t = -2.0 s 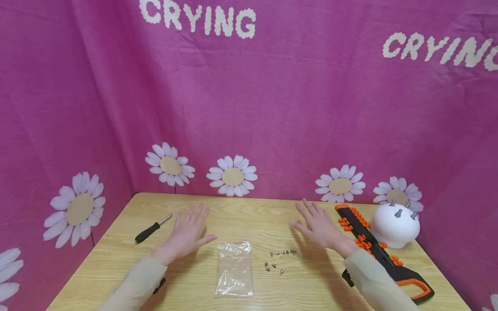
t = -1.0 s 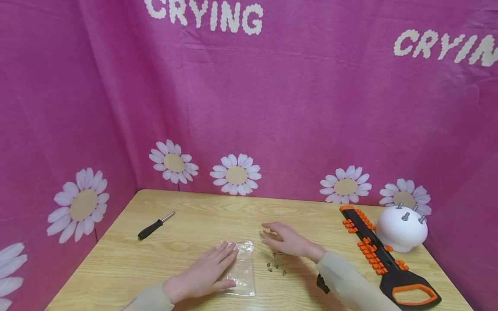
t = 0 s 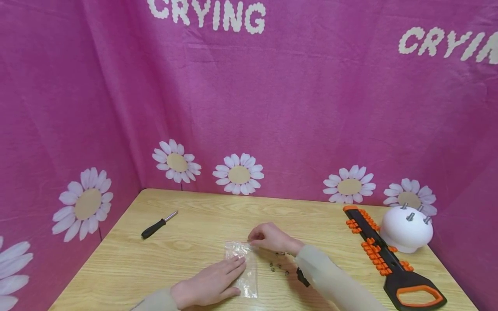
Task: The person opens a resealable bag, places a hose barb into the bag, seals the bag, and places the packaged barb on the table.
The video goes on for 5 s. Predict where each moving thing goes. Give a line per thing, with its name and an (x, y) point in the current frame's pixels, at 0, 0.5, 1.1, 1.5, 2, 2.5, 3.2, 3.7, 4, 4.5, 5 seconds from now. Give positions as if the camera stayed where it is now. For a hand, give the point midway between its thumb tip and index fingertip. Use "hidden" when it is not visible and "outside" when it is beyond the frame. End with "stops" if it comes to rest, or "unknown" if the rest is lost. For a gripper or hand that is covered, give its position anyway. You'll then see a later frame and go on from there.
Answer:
clear resealable plastic bag: (243, 270) (240, 266) (238, 261) (236, 261) (236, 259) (238, 257) (239, 261) stops
left hand: (248, 271) (245, 267) (243, 267) (241, 261) (240, 258) (244, 249) (250, 250) stops
right hand: (252, 238) (256, 242) (253, 240) (257, 246) (256, 244) (255, 245) (254, 247) stops

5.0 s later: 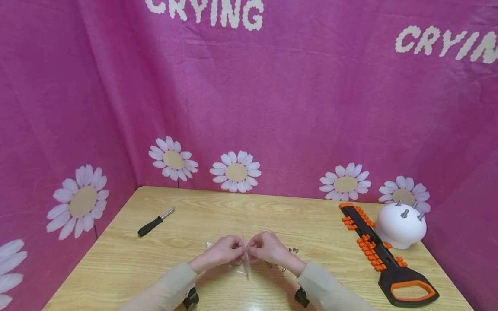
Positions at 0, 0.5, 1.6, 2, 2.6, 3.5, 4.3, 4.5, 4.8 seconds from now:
left hand: (248, 248) (247, 250) (241, 246) (237, 241) (235, 240) (245, 236) (247, 246) stops
right hand: (250, 247) (249, 249) (254, 243) (258, 239) (260, 241) (258, 242) stops

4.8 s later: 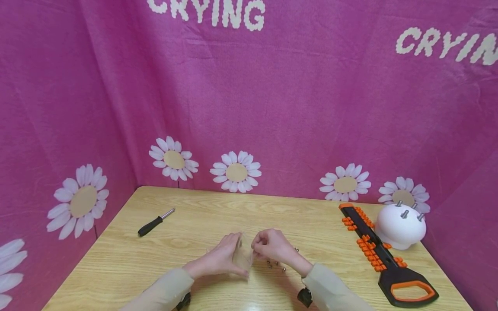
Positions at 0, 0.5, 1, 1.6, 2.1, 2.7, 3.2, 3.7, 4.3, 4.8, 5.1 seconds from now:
small metal hose barb: (297, 250) (297, 250) (297, 250) (297, 250) (297, 250) (297, 250) (297, 251) (296, 248) (280, 242) (261, 245) (252, 249)
right hand: (257, 243) (258, 244) (258, 245) (262, 243) (287, 232) (298, 245) (297, 248) (297, 243) (283, 237) (265, 240) (256, 244)

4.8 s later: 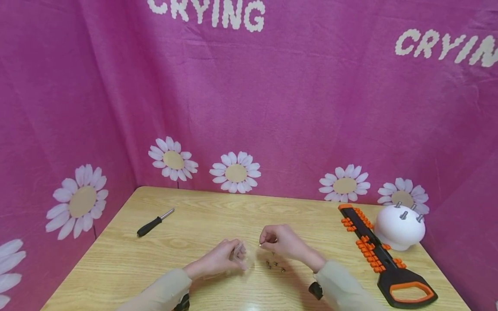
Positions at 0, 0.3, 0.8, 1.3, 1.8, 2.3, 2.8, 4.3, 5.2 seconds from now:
small metal hose barb: (260, 245) (251, 249) (241, 252) hidden hidden hidden hidden hidden hidden
small metal hose barb: (293, 251) (293, 251) (293, 251) (293, 251) (293, 251) (293, 251) (293, 249) (246, 248) hidden
right hand: (264, 241) (255, 245) (248, 246) (271, 238) (292, 240) (295, 246) (295, 245) (250, 242) (281, 239)

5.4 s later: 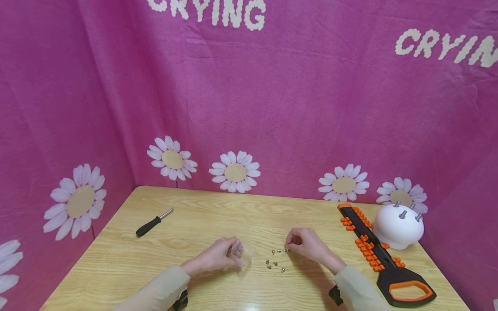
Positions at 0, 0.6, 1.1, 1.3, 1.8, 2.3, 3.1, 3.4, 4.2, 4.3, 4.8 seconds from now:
small metal hose barb: (289, 250) (289, 250) (289, 249) (289, 249) (287, 246) (270, 243) (248, 249) hidden hidden hidden hidden
right hand: (288, 241) (290, 246) (291, 245) (292, 245) (290, 240) (274, 239) (253, 244) (262, 241) (288, 244) stops

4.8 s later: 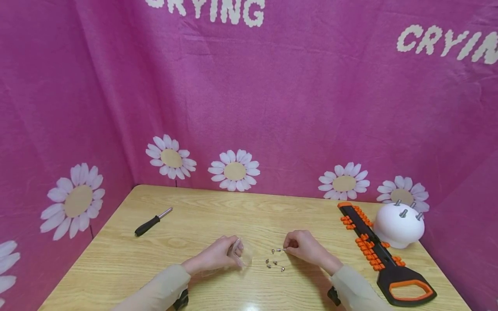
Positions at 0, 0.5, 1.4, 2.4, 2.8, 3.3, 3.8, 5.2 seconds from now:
small metal hose barb: (284, 249) (279, 245) (250, 248) hidden hidden hidden hidden hidden
right hand: (287, 244) (282, 239) (255, 243) (282, 241) (281, 244) (281, 245) (274, 240) (274, 243)

